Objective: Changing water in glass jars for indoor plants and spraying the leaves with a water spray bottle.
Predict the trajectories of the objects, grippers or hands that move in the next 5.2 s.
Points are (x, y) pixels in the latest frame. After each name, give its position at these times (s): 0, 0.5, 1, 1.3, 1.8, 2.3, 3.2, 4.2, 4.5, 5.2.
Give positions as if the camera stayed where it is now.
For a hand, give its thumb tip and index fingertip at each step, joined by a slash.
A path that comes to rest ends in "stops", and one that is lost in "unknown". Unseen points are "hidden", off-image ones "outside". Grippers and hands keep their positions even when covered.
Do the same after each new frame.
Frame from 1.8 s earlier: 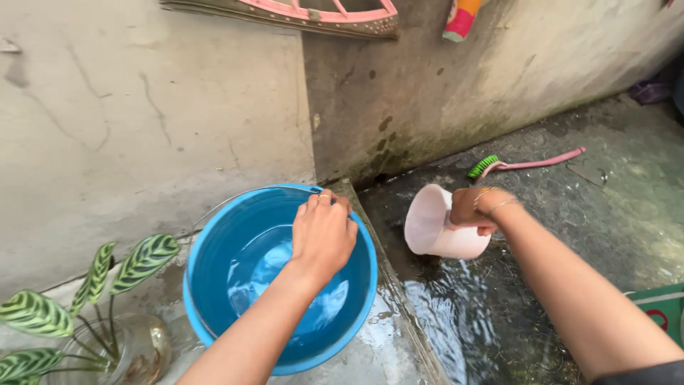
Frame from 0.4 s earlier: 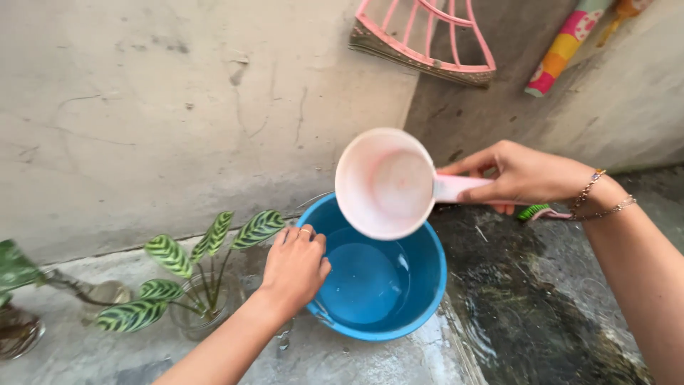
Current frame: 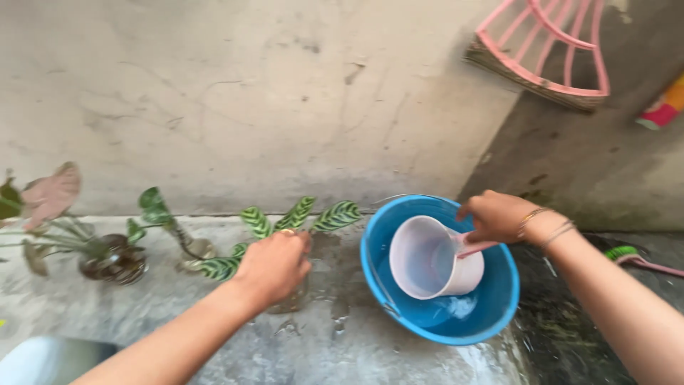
spray bottle with yellow trigger: (51, 364) (51, 364) (51, 364) (51, 364) (51, 364) (51, 364) (36, 377) (277, 356) (300, 350) (334, 362)
glass jar with striped-leaf plant: (286, 287) (286, 287) (278, 291) (280, 288) (267, 282) (273, 270) stops
left hand: (305, 263)/(300, 252) (260, 284)/(266, 261) (265, 274)/(264, 252) (253, 274)/(247, 249) (248, 277)/(243, 256) (174, 317)/(166, 303) outside (187, 266)/(197, 269) (197, 277)/(208, 284) (224, 285)/(229, 289)
right hand: (462, 242)/(454, 219) (320, 267)/(296, 251) (300, 311)/(298, 292) (302, 303)/(307, 297) (282, 291)/(288, 285) (239, 310)/(228, 290) outside/(38, 313) (240, 316)/(235, 297) (271, 306)/(268, 286) (309, 313)/(308, 286)

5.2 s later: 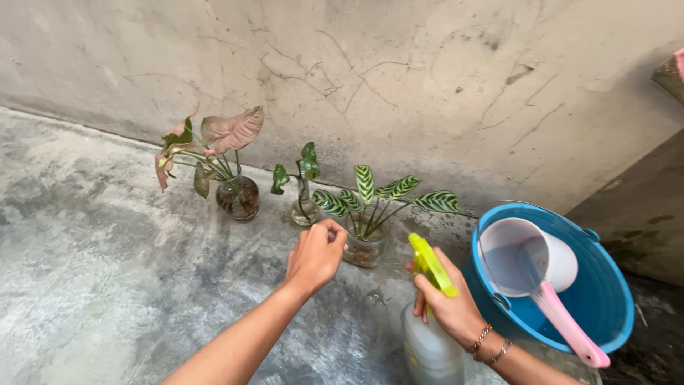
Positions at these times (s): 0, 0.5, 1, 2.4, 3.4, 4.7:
spray bottle with yellow trigger: (431, 326) (460, 349) (471, 349) (457, 344) (439, 327) (373, 311)
left hand: (344, 232)/(342, 237) (373, 238)/(367, 239) (400, 237)/(392, 237) (367, 226)/(363, 228) (339, 220)/(332, 220) (276, 213)/(272, 213)
right hand: (414, 277)/(413, 254) (448, 312)/(443, 294) (469, 305)/(469, 291) (449, 308)/(446, 292) (425, 288)/(419, 266) (345, 271)/(343, 258)

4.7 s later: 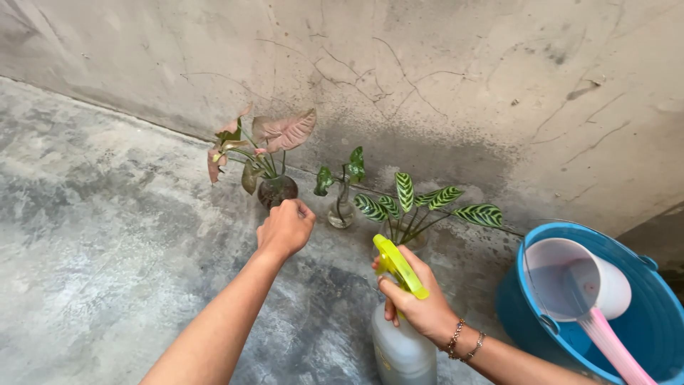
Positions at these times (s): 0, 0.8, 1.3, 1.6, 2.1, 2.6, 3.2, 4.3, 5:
spray bottle with yellow trigger: (403, 324) (370, 278) (357, 279) (352, 289) (334, 279) (320, 267) (320, 265) (319, 260) (328, 254)
left hand: (311, 216)/(306, 216) (281, 193)/(272, 185) (267, 196)/(259, 190) (257, 196)/(252, 190) (236, 196)/(236, 191) (224, 181)/(219, 179) (234, 180)/(232, 171) (276, 214)/(271, 197) (269, 201)/(276, 220)
right hand: (379, 281)/(377, 267) (364, 233)/(363, 224) (350, 238)/(348, 225) (331, 253)/(327, 239) (312, 249)/(308, 237) (307, 240)/(301, 227) (303, 241)/(297, 233) (287, 219)/(289, 210) (309, 208)/(310, 196)

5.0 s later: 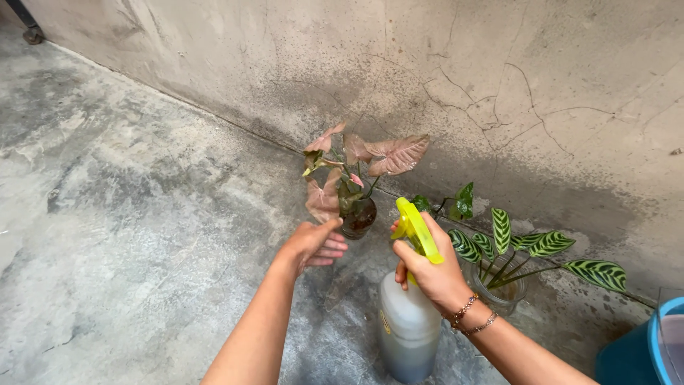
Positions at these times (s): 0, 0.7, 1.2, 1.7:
spray bottle with yellow trigger: (410, 302) (387, 276) (376, 264) (386, 267)
left hand: (339, 220)/(341, 240) (302, 156)/(313, 152) (303, 134)/(311, 135) (298, 141)/(319, 141)
right hand: (395, 245)/(396, 230) (375, 221)/(378, 212) (372, 223)/(369, 201) (381, 231)/(374, 209)

